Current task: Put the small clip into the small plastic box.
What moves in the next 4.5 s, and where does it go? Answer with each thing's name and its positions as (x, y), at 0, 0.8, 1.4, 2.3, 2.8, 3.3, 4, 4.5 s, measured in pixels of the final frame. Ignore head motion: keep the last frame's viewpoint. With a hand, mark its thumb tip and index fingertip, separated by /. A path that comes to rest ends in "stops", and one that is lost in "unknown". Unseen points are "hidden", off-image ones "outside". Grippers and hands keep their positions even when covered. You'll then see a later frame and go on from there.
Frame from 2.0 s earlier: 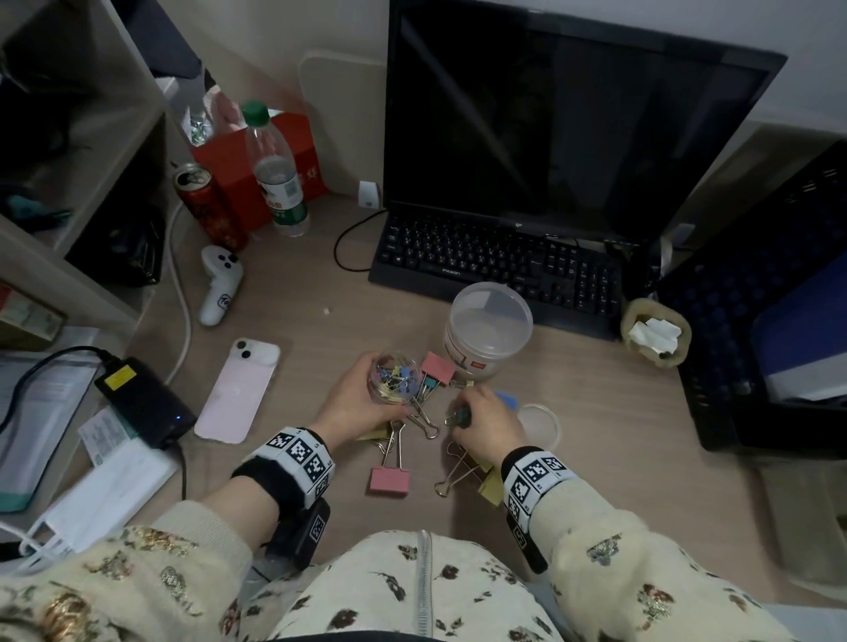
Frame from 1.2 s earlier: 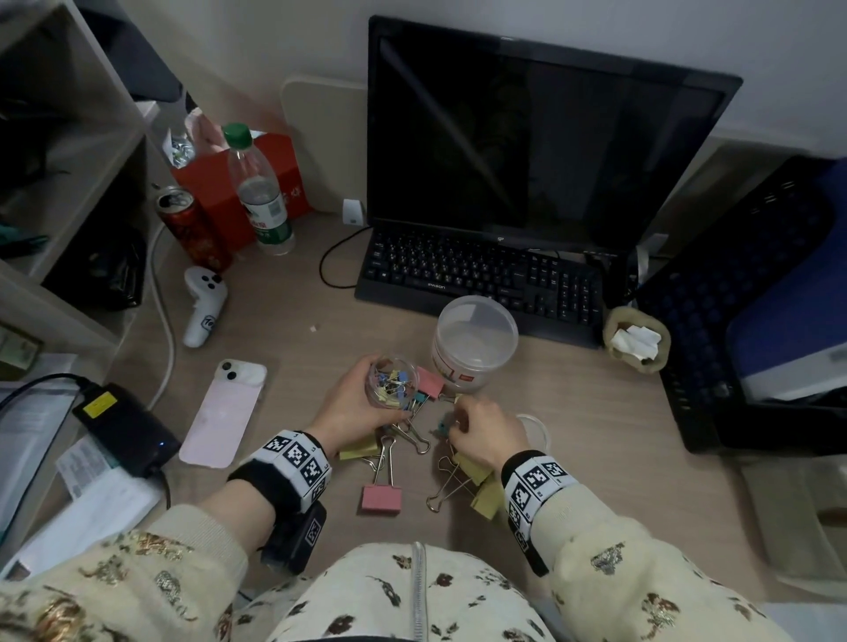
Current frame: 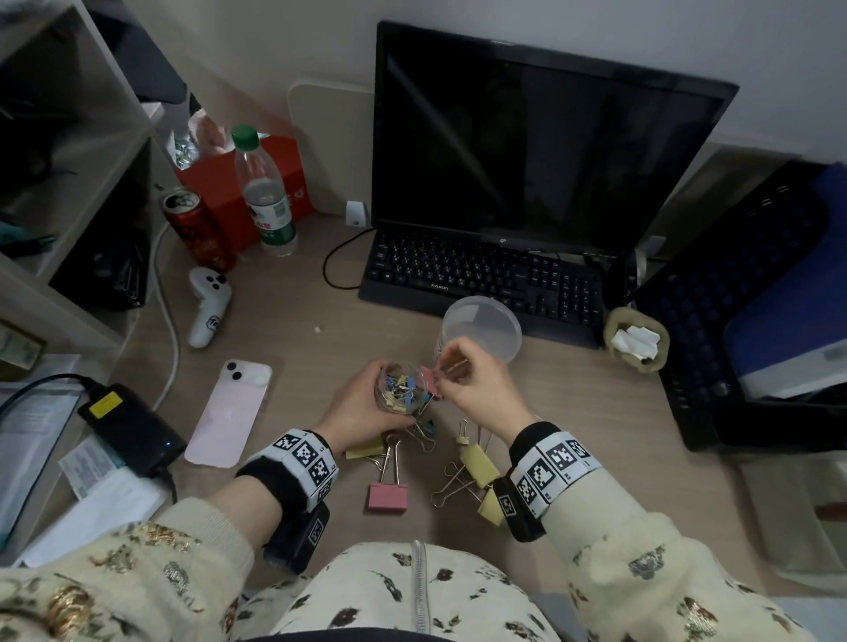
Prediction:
small clear plastic box: (401, 389) (400, 393) (396, 394) (383, 388) (384, 390) (391, 394) (384, 386) (383, 387)
small teal binder clip: (429, 428) (429, 428) hidden hidden (432, 439) (404, 388) hidden hidden
small yellow binder clip: (463, 438) (458, 433) (412, 389) hidden hidden hidden hidden hidden
left hand: (421, 427)/(399, 370) (417, 429)/(395, 371) (423, 429)/(399, 373) (402, 423)/(379, 366) (402, 426)/(379, 368) (420, 429)/(395, 376) (403, 421)/(379, 369) (406, 421)/(379, 366)
right hand: (439, 380)/(440, 368) (462, 443)/(455, 429) (415, 391)/(409, 370) (453, 422)/(443, 419) (430, 443)/(424, 439) (395, 392)/(395, 370) (463, 421)/(459, 385) (444, 420)/(451, 393)

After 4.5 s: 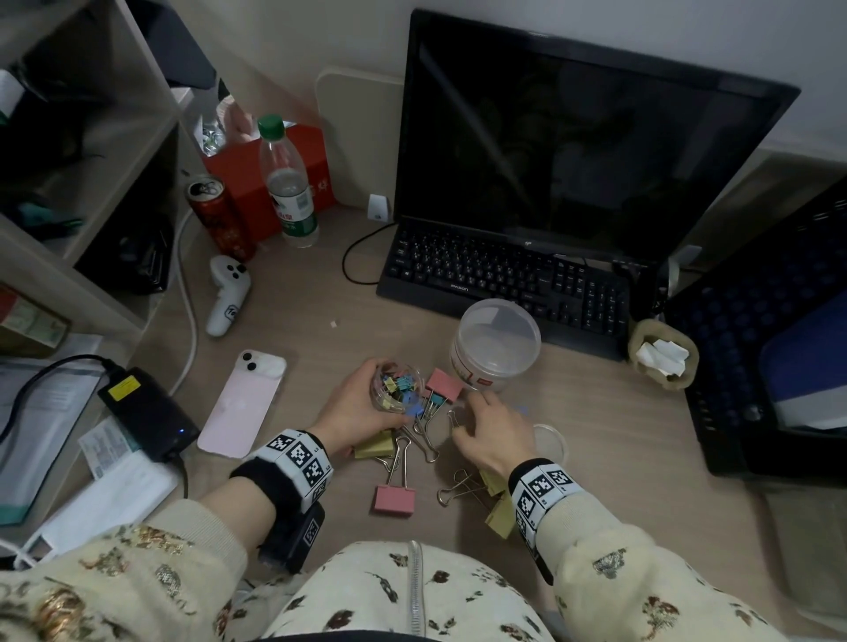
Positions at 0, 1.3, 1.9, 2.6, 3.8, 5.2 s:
small clear plastic box: (396, 388) (384, 378) (368, 379) (370, 377) (390, 380) (406, 379)
large pink binder clip: (445, 385) (445, 385) (445, 385) hidden hidden (465, 404)
small pink binder clip: hidden (418, 392) (418, 392) (408, 384) (434, 360) hidden
left hand: (417, 425)/(393, 366) (407, 414)/(383, 361) (392, 413)/(365, 360) (388, 410)/(365, 358) (415, 415)/(391, 361) (425, 415)/(405, 358)
right hand: (456, 425)/(465, 398) (444, 384)/(442, 375) (417, 450)/(433, 453) (410, 401)/(404, 372) (439, 371)/(431, 356) (465, 415)/(475, 395)

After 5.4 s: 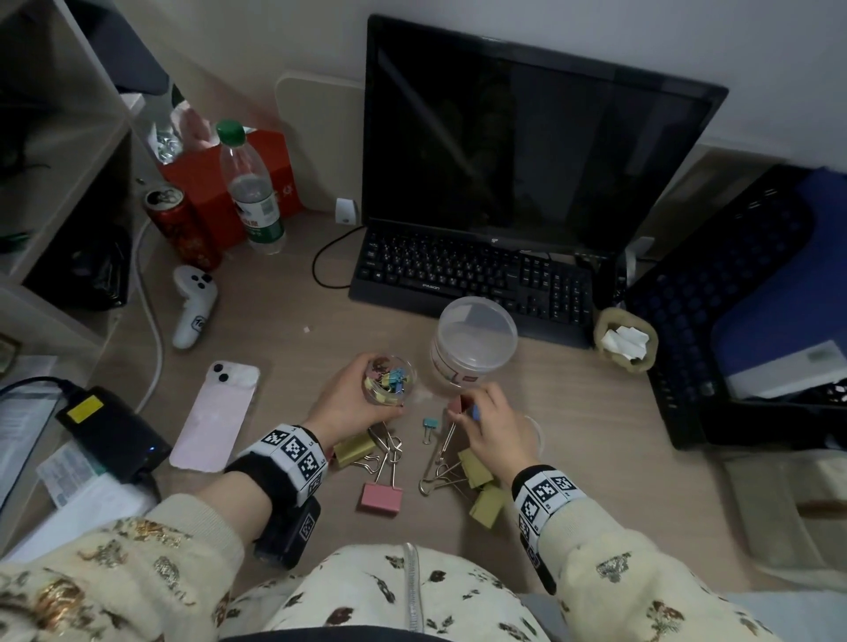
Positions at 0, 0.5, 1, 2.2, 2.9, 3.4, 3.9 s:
small clear plastic box: (388, 381) (380, 382) (376, 382) (349, 370) (367, 380) (411, 392) (400, 421)
large yellow binder clip: (487, 506) (487, 506) (487, 506) (487, 506) (487, 506) (487, 506) (494, 524)
small teal binder clip: (430, 424) (430, 424) hidden (347, 337) (368, 372) (423, 402) (409, 433)
left hand: (409, 415)/(387, 361) (404, 412)/(377, 362) (400, 413)/(371, 362) (381, 391)/(348, 354) (399, 410)/(364, 364) (444, 428)/(409, 373) (426, 454)/(394, 398)
right hand: (454, 414)/(463, 399) (459, 452)/(455, 430) (425, 443)/(420, 412) (399, 409)/(399, 380) (426, 377)/(416, 370) (472, 398)/(462, 381) (484, 503)/(479, 463)

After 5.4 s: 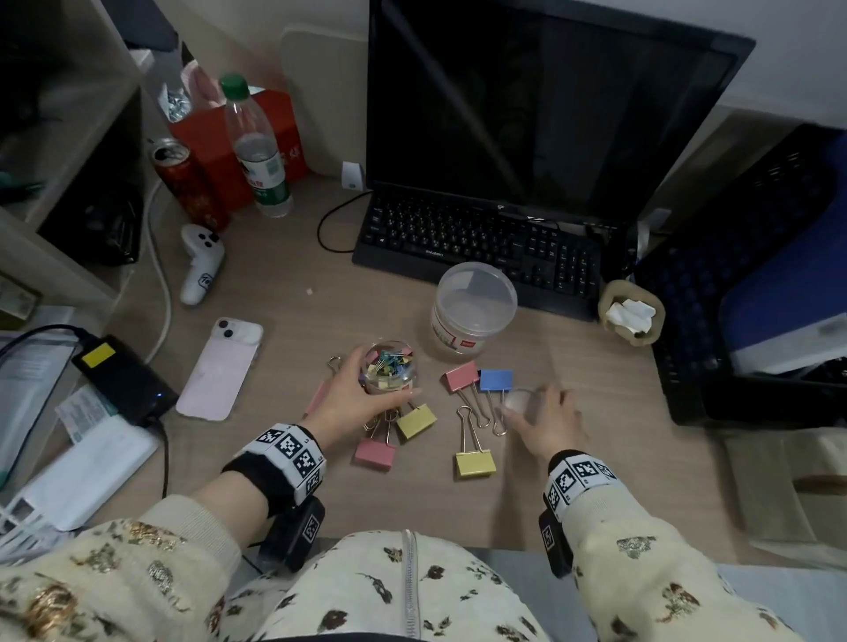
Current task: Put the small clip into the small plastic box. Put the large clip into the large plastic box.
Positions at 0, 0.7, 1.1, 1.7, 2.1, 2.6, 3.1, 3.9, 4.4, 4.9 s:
small clear plastic box: (388, 368) (406, 359) (408, 348) (390, 327) (391, 331) (413, 344) (425, 339) (547, 344) (531, 327) (532, 327)
small clear round lid: (524, 409) (491, 359) (419, 326) (397, 312) (392, 312) (419, 331) (431, 326) (556, 332) (532, 320) (534, 321)
left hand: (421, 397)/(385, 349) (428, 398)/(406, 341) (432, 387)/(425, 330) (422, 355)/(421, 310) (413, 361)/(413, 326) (432, 375)/(438, 326) (445, 369)/(448, 312) (488, 388)/(468, 312) (457, 352)/(449, 296) (430, 345)/(423, 303)
right hand: (502, 410)/(543, 392) (492, 349)/(494, 344) (418, 342)/(419, 308) (402, 324)/(397, 294) (405, 322)/(393, 304) (401, 336)/(400, 292) (405, 336)/(424, 293) (527, 327)/(554, 324) (514, 335)/(535, 310) (524, 326)/(541, 289)

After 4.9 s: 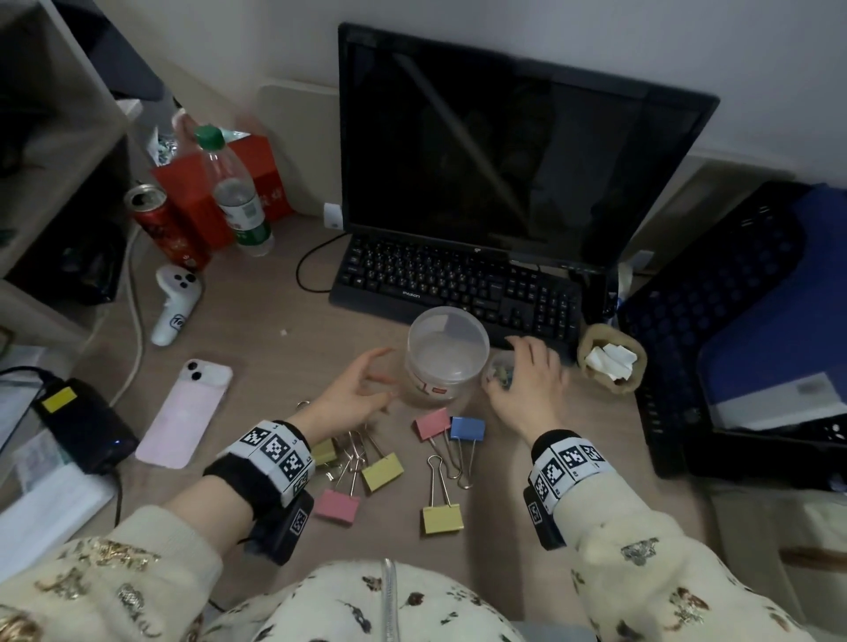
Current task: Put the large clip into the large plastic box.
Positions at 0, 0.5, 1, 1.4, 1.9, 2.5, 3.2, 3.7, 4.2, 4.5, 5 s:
large clear plastic box: (445, 357) (414, 369) (406, 367) (344, 358) (351, 387) (372, 396) (370, 380) (361, 384) (359, 364) (329, 377) (318, 387)
large clear round lid: (447, 344) (418, 355) (410, 353) (351, 342) (359, 378) (385, 392) (511, 491) stops
left hand: (396, 393)/(392, 349) (347, 413)/(344, 370) (317, 419)/(311, 376) (376, 421)/(334, 320) (365, 440)/(357, 337) (382, 451)/(385, 354) (380, 434)/(355, 345) (369, 436)/(339, 347) (353, 375)/(337, 313) (307, 356)/(294, 330) (288, 360)/(282, 334)
right hand: (495, 374)/(513, 336) (388, 395)/(416, 337) (379, 393)/(411, 316) (322, 379)/(364, 297) (349, 433)/(348, 328) (383, 390)/(387, 329) (521, 450)/(534, 463) (511, 447)/(536, 423) (391, 366)/(412, 334) (386, 383)/(390, 375) (370, 490)/(388, 446)

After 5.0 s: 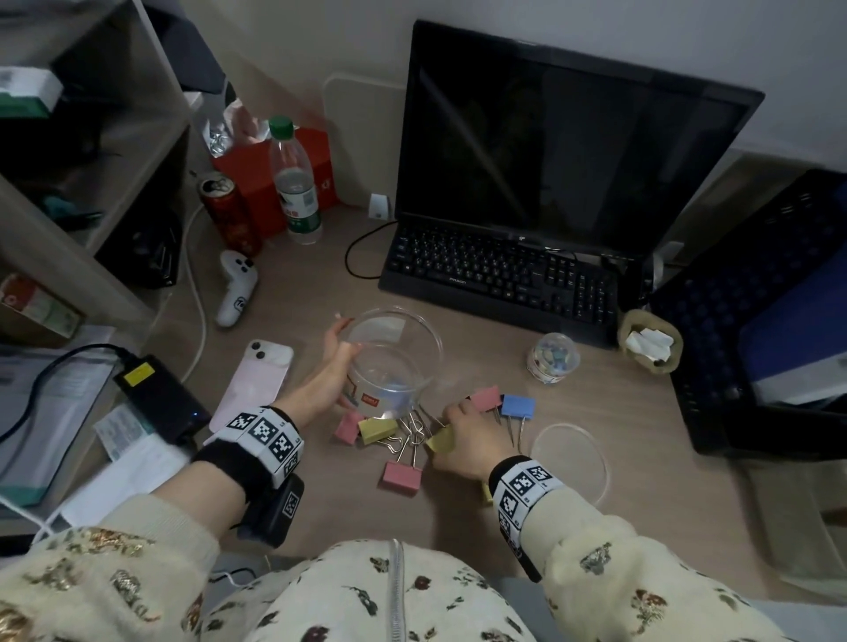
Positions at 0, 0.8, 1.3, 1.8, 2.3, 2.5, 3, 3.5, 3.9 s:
large clear plastic box: (389, 361) (405, 394) (392, 402) (357, 357) (355, 357) (356, 351) (388, 360) (395, 392) (410, 397)
large yellow binder clip: (441, 439) (459, 383) (409, 365) (366, 350) (365, 349) (367, 342) (399, 354) hidden hidden
large yellow binder clip: (377, 428) (377, 428) (377, 428) (377, 428) (377, 427) (397, 422) (440, 348) (404, 408) (412, 419)
left hand: (364, 334)/(350, 313) (405, 382)/(397, 341) (388, 387)/(391, 349) (323, 350)/(328, 331) (329, 346)/(331, 329) (331, 337)/(333, 324) (374, 340)/(371, 335) (383, 356)/(393, 361) (401, 366)/(412, 361)
right hand: (433, 461)/(445, 422) (460, 399)/(437, 366) (413, 399)/(386, 380) (409, 445)/(397, 411) (396, 442)/(394, 414) (403, 434)/(406, 407) (442, 366)/(451, 341) (407, 416)/(399, 385) (414, 419)/(422, 417)

